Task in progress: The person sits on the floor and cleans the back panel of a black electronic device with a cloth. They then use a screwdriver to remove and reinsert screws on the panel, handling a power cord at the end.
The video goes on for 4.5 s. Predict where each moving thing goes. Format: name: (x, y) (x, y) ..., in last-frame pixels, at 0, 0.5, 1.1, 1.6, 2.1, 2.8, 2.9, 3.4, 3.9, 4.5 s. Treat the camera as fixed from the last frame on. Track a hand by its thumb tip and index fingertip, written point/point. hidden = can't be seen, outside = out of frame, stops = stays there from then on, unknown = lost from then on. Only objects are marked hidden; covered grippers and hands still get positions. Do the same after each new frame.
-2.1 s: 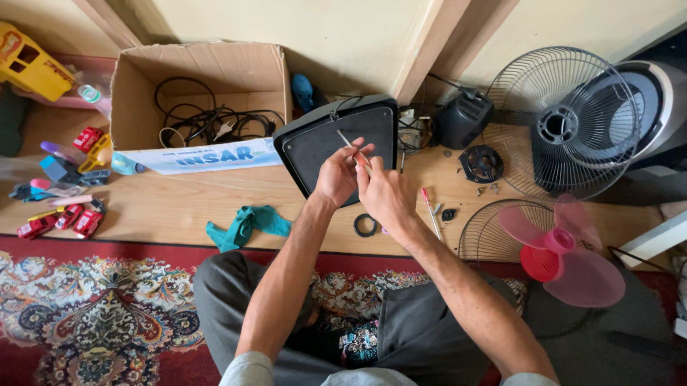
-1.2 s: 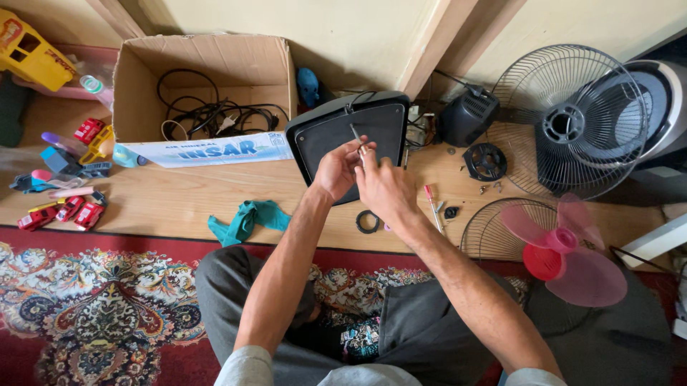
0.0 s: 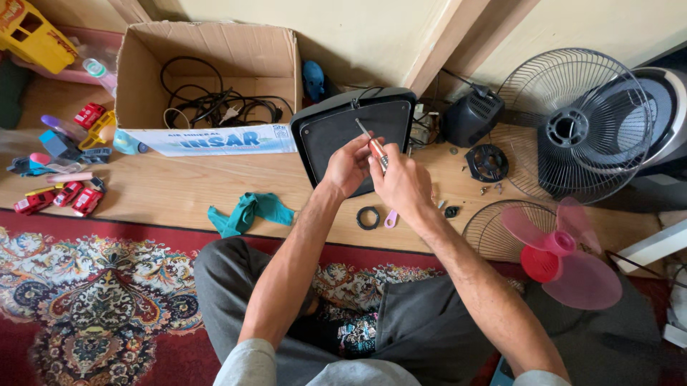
black plastic fan base: (348, 134) (348, 134) (348, 134) (351, 145) (348, 146) (347, 145) (346, 146) (348, 147) stops
left hand: (362, 139)/(371, 137) (365, 137)/(371, 138) (361, 137)/(370, 133) (347, 131)/(332, 108) (347, 125)/(326, 93) stops
right hand: (371, 157)/(384, 157) (386, 169)/(380, 141) (367, 162)/(380, 155) (371, 167)/(383, 159) (380, 160)/(369, 141) (370, 151)/(375, 144) (369, 150)/(373, 147) (383, 150)/(373, 150) (386, 154)/(370, 153) (385, 156)/(369, 153)

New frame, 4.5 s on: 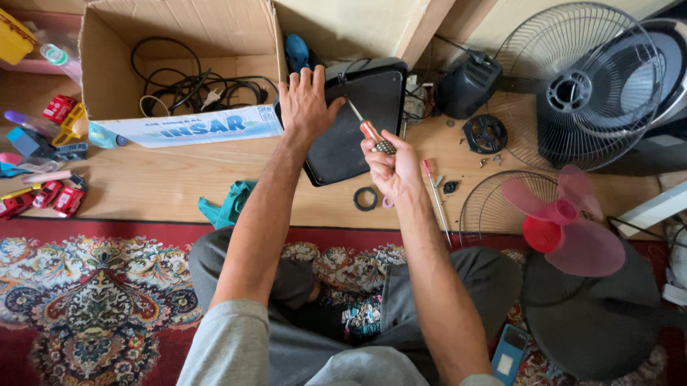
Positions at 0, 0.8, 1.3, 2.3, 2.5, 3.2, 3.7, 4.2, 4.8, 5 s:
screwdriver with red-and-white patterned handle: (369, 131) (415, 170) (414, 172) (413, 171) (412, 172) (411, 166) (412, 166) (412, 169) (426, 170) (425, 173)
black plastic fan base: (346, 127) (347, 116) (349, 120) (350, 122) (351, 121) (354, 119) (355, 116) (352, 117) (352, 117) (358, 116)
left hand: (342, 102)/(318, 70) (366, 180)/(380, 158) (368, 191)/(377, 163) (372, 198)/(376, 164) (373, 200)/(377, 163) (375, 201)/(375, 163) (376, 196)/(375, 164) (375, 197)/(374, 165) (362, 191)/(368, 165) (358, 190)/(367, 165)
right hand: (384, 130)/(367, 129) (415, 180)/(416, 168) (416, 185)/(415, 170) (420, 189)/(414, 172) (412, 189)/(412, 171) (421, 187)/(414, 168) (418, 189)/(415, 170) (419, 188)/(415, 169) (419, 181)/(429, 179) (418, 182)/(429, 180)

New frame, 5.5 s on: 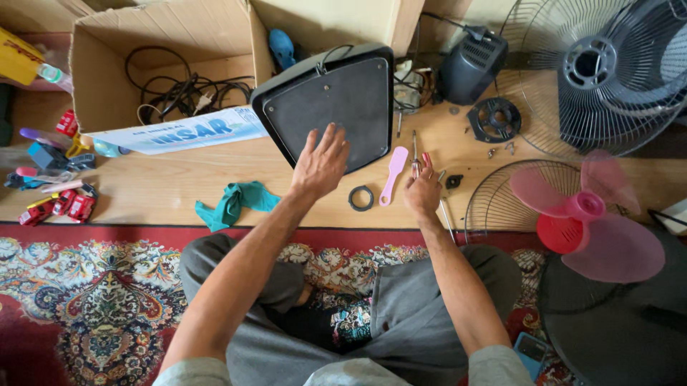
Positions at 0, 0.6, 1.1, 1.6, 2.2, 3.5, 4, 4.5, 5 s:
screwdriver with red-and-white patterned handle: (416, 165) (415, 182) stops
black plastic fan base: (327, 107) (329, 121) (331, 128) (331, 134) (342, 151) (349, 162) (334, 157) (330, 151) (325, 146)
black power cord: (337, 48) (337, 48) (337, 48) (337, 48) (337, 48) (439, 92) (436, 80) (442, 74) (453, 100)
left hand: (343, 168)/(344, 142) (298, 128)/(273, 57) (294, 133)/(286, 76) (307, 139)/(308, 81) (323, 148)/(337, 95) (317, 161)/(342, 115) (298, 169)/(317, 118) (291, 161)/(307, 108) (288, 153)/(304, 102)
right hand: (411, 177)/(426, 168) (381, 126)/(394, 89) (357, 104)/(347, 42) (374, 112)/(359, 67) (387, 137)/(389, 91) (446, 97)/(443, 94) (440, 81)/(438, 77) (447, 59)/(445, 64) (465, 70)/(463, 56)

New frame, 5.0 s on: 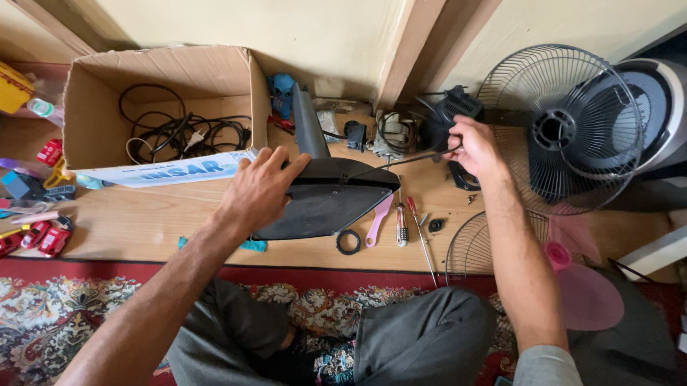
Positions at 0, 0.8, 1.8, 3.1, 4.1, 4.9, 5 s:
black plastic fan base: (322, 197) (324, 206) (306, 206) (290, 253) stops
black power cord: (442, 152) (470, 119) (408, 126) (306, 133) (351, 115) (451, 173) (407, 194)
left hand: (285, 201)/(305, 155) (290, 188)/(311, 145) (271, 179)/(273, 138) (281, 177)/(335, 177) (208, 150)/(258, 163) (301, 185)/(321, 197) (307, 181)/(325, 194)
right hand: (454, 130)/(453, 117) (496, 99)/(495, 82) (431, 149)/(414, 117) (378, 253)/(366, 215) (416, 149)/(425, 152) (425, 151)/(419, 156) (406, 168)/(403, 176)

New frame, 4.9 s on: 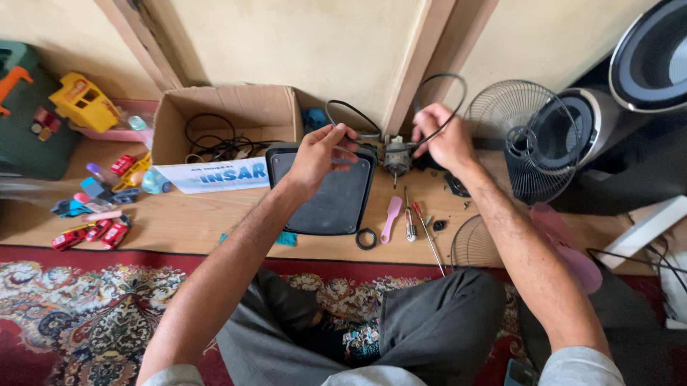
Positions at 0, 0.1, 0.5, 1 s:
black power cord: (438, 129) (409, 151) (404, 167) (400, 184)
left hand: (340, 126)/(352, 139) (343, 127)/(353, 141) (345, 136)/(353, 150) (366, 162)/(371, 173)
right hand: (419, 114)/(415, 120) (407, 133)/(405, 141) (409, 175)/(408, 186) (407, 183)/(408, 188)

